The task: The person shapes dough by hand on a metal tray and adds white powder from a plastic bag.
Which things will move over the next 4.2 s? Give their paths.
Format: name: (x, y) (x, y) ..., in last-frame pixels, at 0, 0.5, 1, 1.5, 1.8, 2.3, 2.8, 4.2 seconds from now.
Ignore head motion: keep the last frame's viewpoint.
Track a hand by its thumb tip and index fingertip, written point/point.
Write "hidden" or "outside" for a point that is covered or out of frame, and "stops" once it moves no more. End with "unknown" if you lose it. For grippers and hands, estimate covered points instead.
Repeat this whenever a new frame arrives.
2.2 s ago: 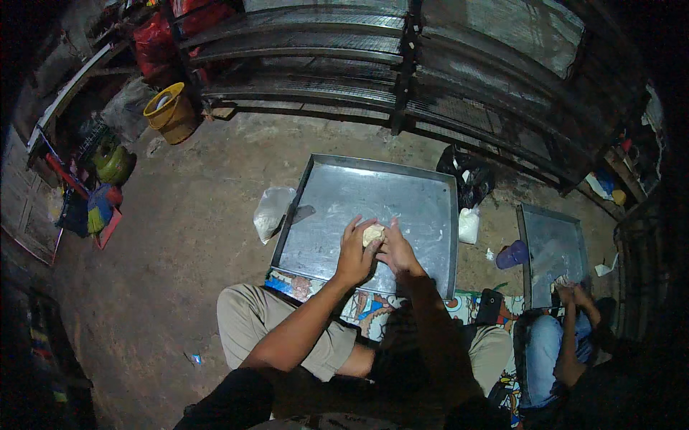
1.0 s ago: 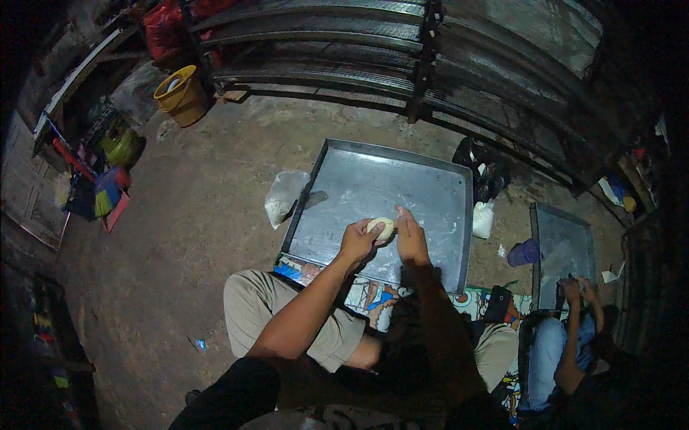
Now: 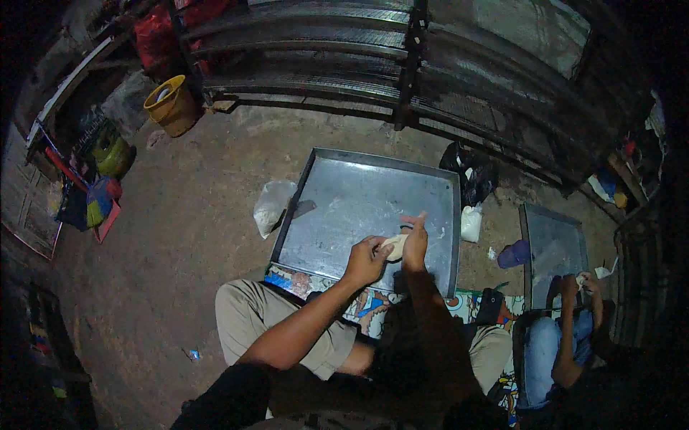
pale lump of dough: (395, 247) (394, 233) (396, 233) (391, 240) (379, 233) (384, 228) (368, 226) (362, 232)
left hand: (390, 246)/(386, 242) (389, 239)/(391, 235) (391, 243)/(382, 236) (392, 241)/(386, 231) (368, 226)/(371, 227) (380, 231)/(379, 211) (363, 217)/(370, 221) (352, 216)/(374, 222)
right hand: (423, 215)/(402, 224) (409, 219)/(400, 219) (406, 217)/(403, 220) (400, 218)/(400, 215) (373, 236)/(381, 234) (389, 223)/(379, 234) (372, 229)/(361, 242) (367, 241)/(364, 243)

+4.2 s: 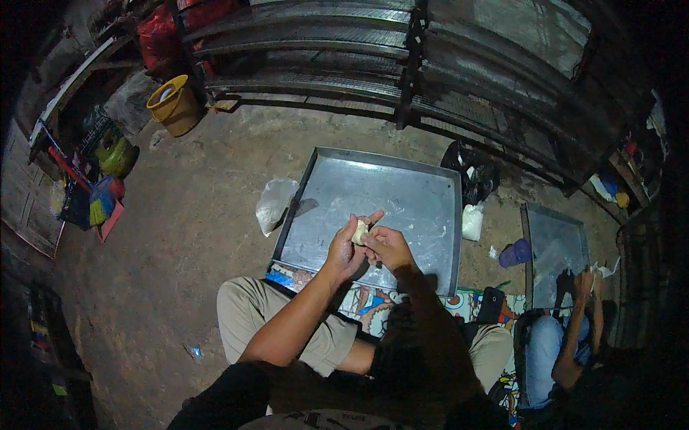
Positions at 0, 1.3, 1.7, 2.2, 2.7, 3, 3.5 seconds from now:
pale lump of dough: (360, 231) (369, 233) (375, 243) (376, 227) (378, 232) (378, 231) (384, 228)
left hand: (349, 215)/(371, 220) (367, 221)/(380, 222) (374, 234)/(380, 213) (377, 231)/(379, 217) (383, 243)/(380, 211) (385, 249)/(389, 219) (377, 242)/(375, 221)
right hand: (364, 239)/(361, 242) (381, 222)/(366, 237) (375, 228)/(368, 236) (391, 217)/(375, 213) (384, 226)/(373, 230) (383, 226)/(370, 229) (372, 231)/(371, 237)

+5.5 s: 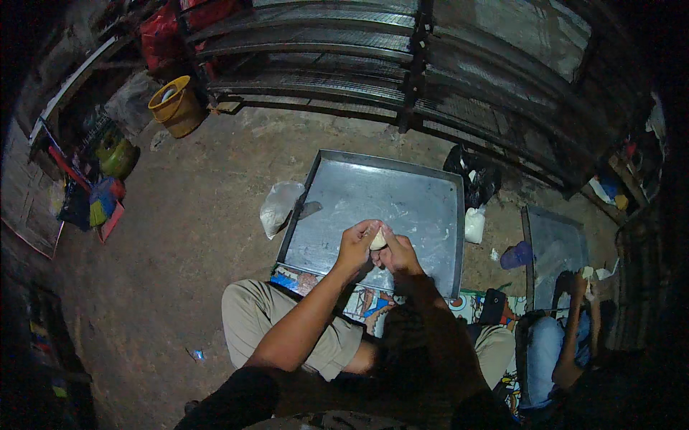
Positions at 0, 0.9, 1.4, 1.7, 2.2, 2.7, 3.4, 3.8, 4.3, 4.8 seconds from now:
pale lump of dough: (378, 239) (376, 232) (387, 236) (391, 225) (346, 231) (409, 240) (358, 241) (360, 237) (390, 225) (383, 225)
left hand: (378, 226)/(385, 227) (376, 224)/(379, 211) (382, 236)/(370, 207) (363, 218)/(386, 216) (339, 207)/(345, 233) (401, 255)/(408, 238) (348, 222)/(365, 229) (354, 210)/(363, 233) (389, 238)/(388, 217) (373, 224)/(384, 228)
right hand: (385, 227)/(371, 238) (392, 221)/(369, 224) (379, 234)/(373, 239) (387, 225)/(387, 220) (383, 227)/(383, 219) (419, 225)/(404, 228) (379, 235)/(380, 214) (383, 228)/(379, 225) (390, 221)/(386, 240) (378, 231)/(385, 222)

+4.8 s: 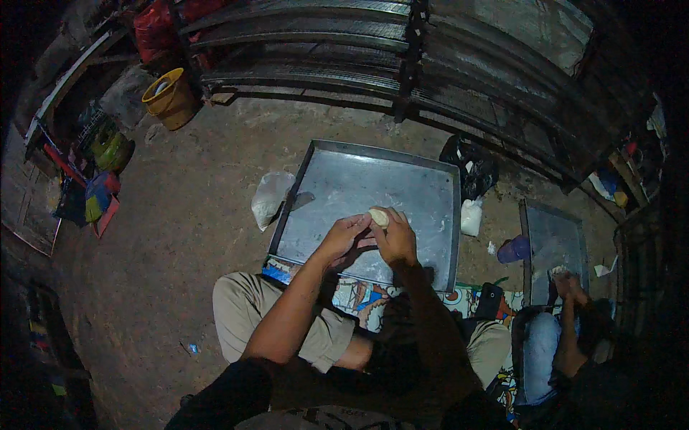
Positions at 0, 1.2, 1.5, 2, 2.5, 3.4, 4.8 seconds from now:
left hand: (368, 215)/(379, 220) (369, 218)/(370, 221) (368, 221)/(375, 224) (371, 224)/(373, 222) (374, 224)/(377, 229) (377, 226)/(382, 229) (374, 217)/(384, 219)
right hand: (373, 222)/(381, 213) (367, 229)/(379, 216) (376, 226)/(386, 222) (381, 225)/(380, 232) (376, 243)/(383, 240) (373, 246)/(384, 227) (383, 217)/(379, 223)

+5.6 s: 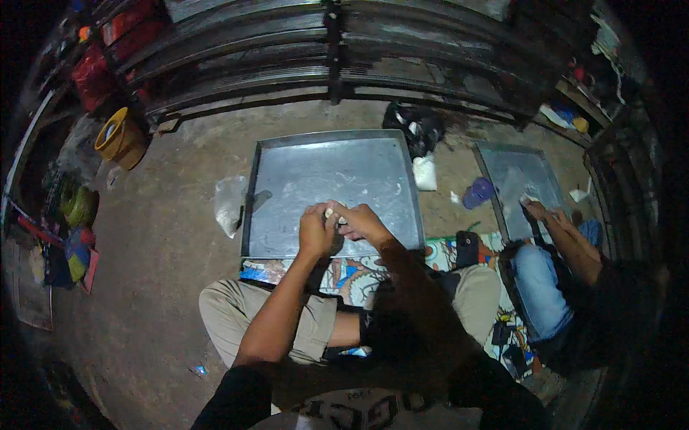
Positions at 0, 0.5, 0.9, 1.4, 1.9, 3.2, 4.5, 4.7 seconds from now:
pale lump of dough: (333, 216) (348, 211) (341, 204) (323, 205) (348, 199) (332, 201) (320, 204) (326, 206)
left hand: (338, 216)/(331, 207) (349, 220)/(333, 199) (331, 204)/(347, 207) (319, 196)/(330, 197) (341, 197)/(344, 193) (338, 200)/(339, 197) (319, 193)/(331, 199) (314, 193)/(337, 195)
right hand: (336, 207)/(343, 226) (347, 203)/(350, 212) (341, 198)/(344, 195) (327, 214)/(327, 211) (347, 196)/(343, 207) (342, 194)/(341, 203) (335, 210)/(332, 218) (331, 202)/(329, 217)

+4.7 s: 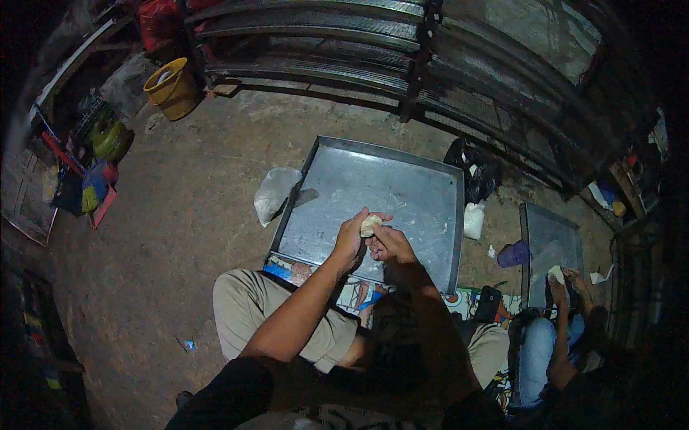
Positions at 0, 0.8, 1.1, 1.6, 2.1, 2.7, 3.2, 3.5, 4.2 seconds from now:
pale lump of dough: (370, 226) (364, 224) (374, 225) (372, 223) (377, 226) (387, 241) (378, 228) (386, 233) (381, 228)
left hand: (363, 209)/(384, 218) (358, 207)/(377, 213) (369, 213)/(391, 221) (381, 227)/(385, 223) (387, 232)/(388, 224) (381, 230)/(393, 231) (372, 216)/(374, 223) (373, 214)/(394, 228) (374, 219)/(397, 218)

